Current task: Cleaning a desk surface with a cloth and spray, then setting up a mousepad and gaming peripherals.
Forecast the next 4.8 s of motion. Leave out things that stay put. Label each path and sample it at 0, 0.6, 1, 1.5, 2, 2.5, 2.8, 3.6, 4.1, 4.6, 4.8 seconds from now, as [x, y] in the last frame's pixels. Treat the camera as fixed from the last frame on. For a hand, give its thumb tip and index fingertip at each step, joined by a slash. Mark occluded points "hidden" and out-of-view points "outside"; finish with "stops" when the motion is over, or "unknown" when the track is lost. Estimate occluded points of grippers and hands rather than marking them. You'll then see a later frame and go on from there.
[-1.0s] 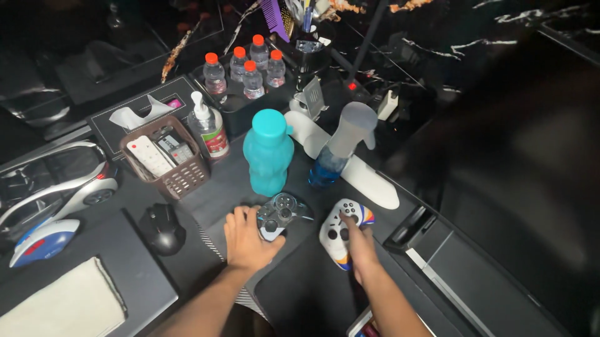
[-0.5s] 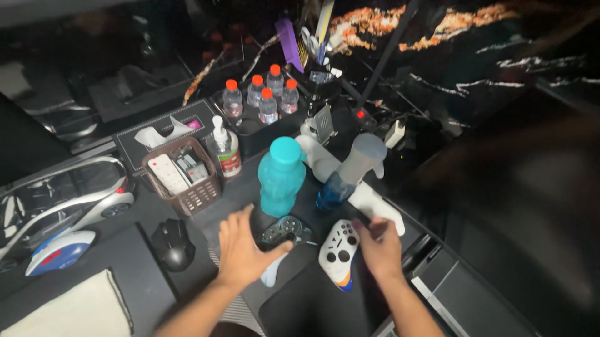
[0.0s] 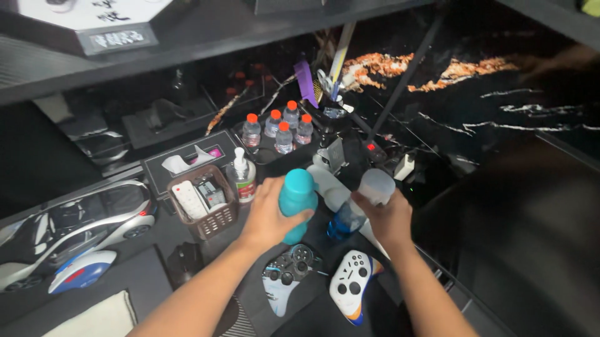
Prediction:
teal water bottle: [297, 206] [311, 179] [300, 172] [293, 170] [286, 168] [303, 161] [306, 160] [311, 149] [329, 127] stops
spray bottle with blue liquid: [357, 206] [371, 195] [379, 198] [378, 199] [381, 197] [348, 151] [339, 140] [330, 136] [350, 113] stops
long white wrist rest: [356, 215] [356, 215] [356, 215] [356, 215] [356, 215] [356, 215] [356, 215] [356, 215] [356, 215] [403, 153] [423, 152]
small white wrist rest: [337, 198] [337, 198] [337, 198] [337, 198] [337, 198] [337, 198] [337, 198] [337, 198] [353, 176] [365, 161] [365, 163]
left hand: [309, 213]/[292, 178] [321, 183]/[309, 150] [310, 175]/[299, 145] [302, 161]/[288, 132] [288, 155]/[292, 129] [306, 152]/[313, 127] [310, 153]/[315, 128] [317, 150]/[323, 119] [353, 192]/[367, 161] [355, 183]/[359, 153] [354, 189]/[353, 151]
right hand: [355, 196]/[371, 185] [369, 187]/[383, 174] [377, 189]/[389, 179] [373, 194]/[383, 184] [373, 190]/[384, 181] [341, 143]/[354, 137] [329, 134]/[342, 127] [324, 135]/[335, 131] [364, 203]/[386, 179] [356, 198]/[375, 173] [357, 191]/[381, 169]

